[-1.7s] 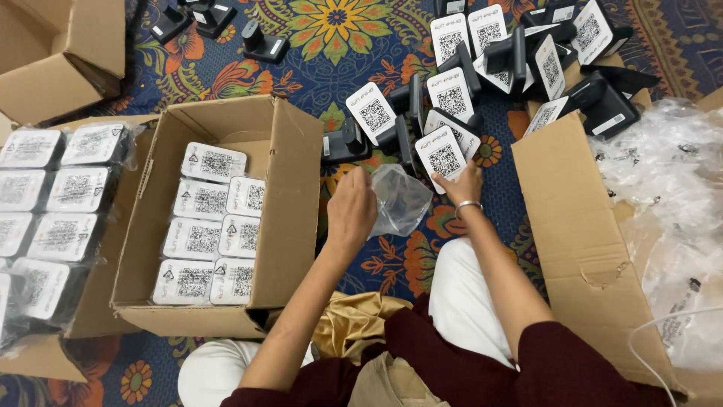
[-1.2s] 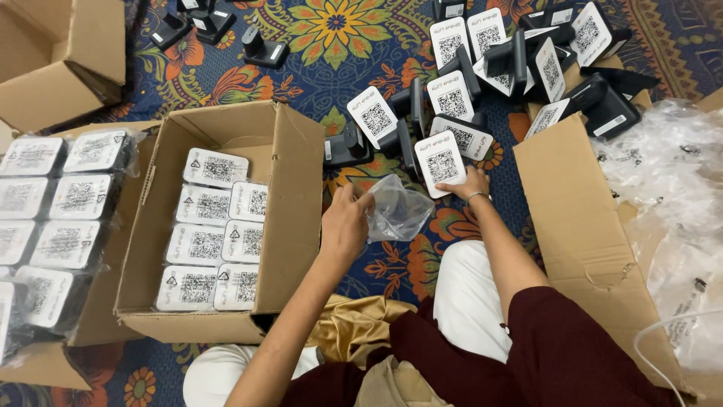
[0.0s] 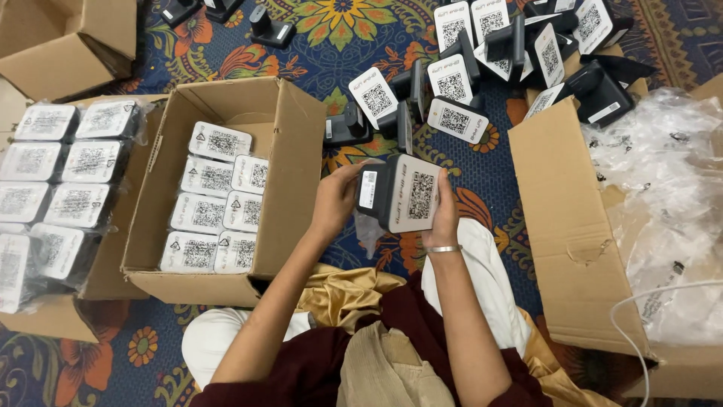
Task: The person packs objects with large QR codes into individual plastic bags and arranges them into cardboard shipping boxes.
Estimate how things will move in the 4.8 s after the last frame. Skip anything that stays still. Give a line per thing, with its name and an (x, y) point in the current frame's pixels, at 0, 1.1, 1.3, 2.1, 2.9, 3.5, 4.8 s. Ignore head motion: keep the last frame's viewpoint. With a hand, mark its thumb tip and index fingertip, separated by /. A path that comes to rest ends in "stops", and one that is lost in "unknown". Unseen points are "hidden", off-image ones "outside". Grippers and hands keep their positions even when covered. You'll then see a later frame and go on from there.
black stand with white QR code face: (407, 193) (386, 200) (391, 193) (367, 186) (359, 193) (339, 236) (338, 210)
clear plastic bag: (368, 230) (358, 233) (358, 232) (348, 178) (364, 195) (343, 229) (345, 209)
left hand: (357, 179)/(366, 164) (343, 184)/(353, 153) (350, 179)/(362, 156) (367, 214)/(389, 181) (401, 238)/(422, 205) (381, 235)/(405, 201) (302, 194)/(304, 210)
right hand: (446, 171)/(420, 171) (422, 180)/(409, 198) (424, 179)/(407, 187) (397, 188)/(394, 194) (379, 226)/(371, 205) (362, 228)/(356, 212) (367, 212)/(364, 208)

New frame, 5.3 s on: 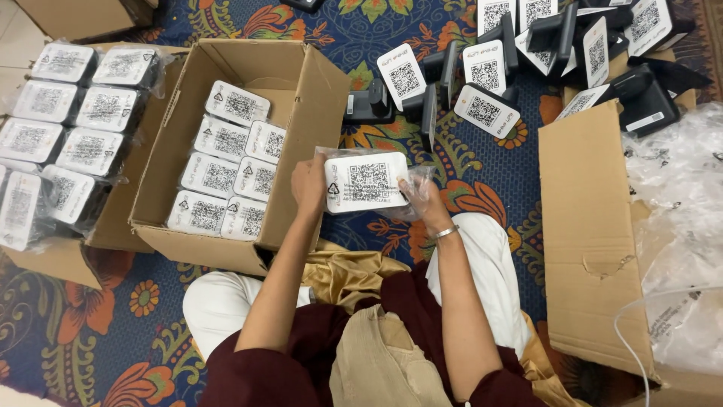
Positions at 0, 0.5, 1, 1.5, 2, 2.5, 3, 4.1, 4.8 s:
black stand with white QR code face: (366, 182) (395, 151) (396, 155) (403, 152) (388, 164) (387, 227) stops
clear plastic bag: (372, 183) (396, 159) (393, 157) (402, 155) (393, 170) (390, 213) (392, 208) (388, 210) (386, 227)
left hand: (320, 153)/(327, 172) (352, 165)/(355, 157) (334, 157)/(336, 157) (360, 161)/(369, 162) (364, 189)/(369, 190) (364, 214)/(362, 185) (364, 172)/(365, 167) (382, 178)/(382, 176) (397, 215)/(378, 207)
right hand: (398, 184)/(394, 181) (421, 169)/(411, 169) (426, 167)/(413, 164) (430, 169)/(421, 161) (416, 167)/(413, 165) (397, 189)/(395, 191) (423, 205)/(431, 186) (394, 190)/(395, 183) (417, 184)/(427, 186)

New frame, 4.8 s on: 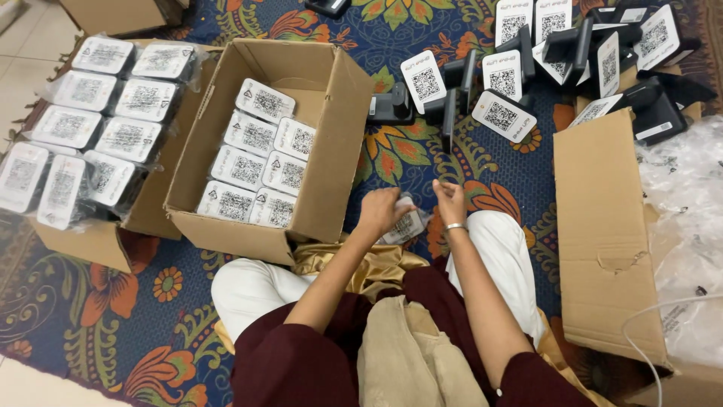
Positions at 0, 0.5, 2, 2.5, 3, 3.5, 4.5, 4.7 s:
black stand with white QR code face: (403, 224) (362, 205) (314, 108) (304, 114) stops
clear plastic bag: (403, 220) (356, 200) (314, 108) (304, 114) stops
left hand: (414, 209)/(396, 201) (341, 227)/(330, 201) (320, 129)/(312, 134) (312, 125)/(311, 128) (463, 133)/(463, 143) (611, 195)/(602, 200) (341, 216)/(362, 202) (361, 228)/(363, 224)
right hand: (432, 181)/(440, 183) (365, 209)/(372, 179) (310, 209)/(332, 176) (293, 200)/(332, 178) (487, 144)/(487, 143) (627, 213)/(601, 194) (422, 216)/(427, 207) (406, 219)/(413, 209)

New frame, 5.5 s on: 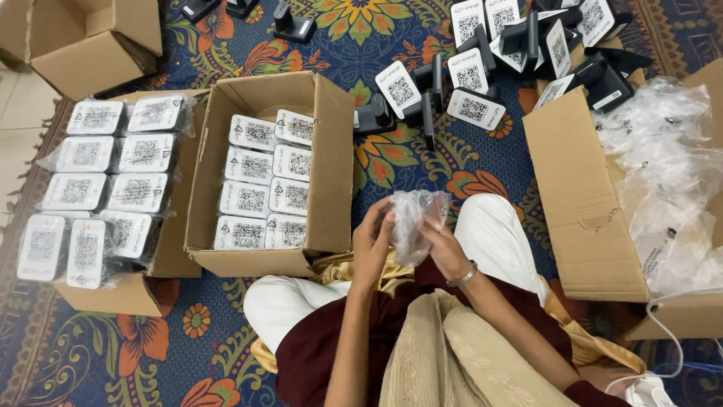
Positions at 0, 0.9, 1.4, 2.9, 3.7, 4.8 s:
clear plastic bag: (416, 223) (421, 212) (424, 200) (423, 215) (423, 196) (367, 198)
left hand: (391, 214)/(394, 202) (355, 199)/(365, 195) (352, 184)/(352, 183) (357, 181)/(367, 188) (436, 223)/(432, 198) (345, 208)/(353, 193)
right hand: (423, 220)/(410, 210) (453, 201)/(429, 180) (472, 194)/(457, 166) (470, 202)/(447, 193) (475, 191)/(435, 186) (444, 144)/(422, 151)

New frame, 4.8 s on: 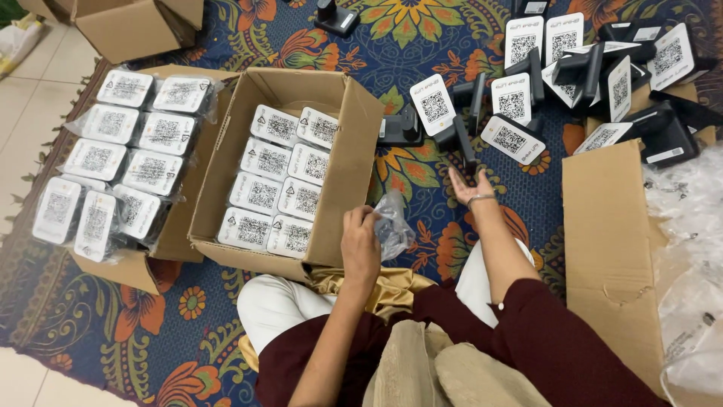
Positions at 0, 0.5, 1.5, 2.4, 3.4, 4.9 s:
black stand with white QR code face: (461, 147) (470, 191) (407, 245) (398, 258) (394, 256) (405, 249)
clear plastic bag: (391, 225) (389, 234) (396, 230) (399, 248) (404, 236) (407, 245)
left hand: (367, 232)/(378, 217) (363, 228)/(369, 219) (446, 284)/(450, 249) (380, 243)/(390, 227) (358, 193)/(349, 175) (415, 242)/(408, 223)
right hand: (481, 166)/(456, 169) (480, 219)/(477, 205) (443, 263)/(444, 247) (396, 230)/(405, 232) (445, 208)/(469, 175) (442, 227)/(444, 229)

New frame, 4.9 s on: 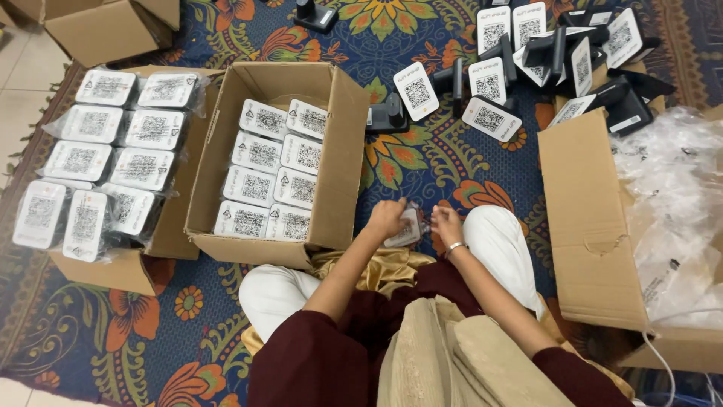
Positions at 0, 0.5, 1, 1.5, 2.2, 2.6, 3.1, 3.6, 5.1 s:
black stand with white QR code face: (402, 228) (396, 211) (260, 205) (244, 190) (226, 208) (225, 211) (237, 226) stops
clear plastic bag: (403, 224) (390, 203) (259, 205) (242, 191) (224, 209) (223, 212) (235, 226) stops
left hand: (410, 222)/(401, 205) (384, 229)/(372, 213) (268, 208)/(264, 204) (259, 198)/(247, 207) (254, 185)/(249, 179) (254, 196)/(254, 191) (277, 172)/(278, 171) (446, 152)/(448, 135) (341, 219)/(352, 208)
right hand: (434, 208)/(436, 211) (400, 226)/(412, 198) (293, 225)/(294, 181) (297, 225)/(294, 199) (296, 225)/(294, 203) (296, 226)/(294, 206) (296, 232)/(297, 209) (480, 158)/(481, 141) (411, 192)/(416, 174)

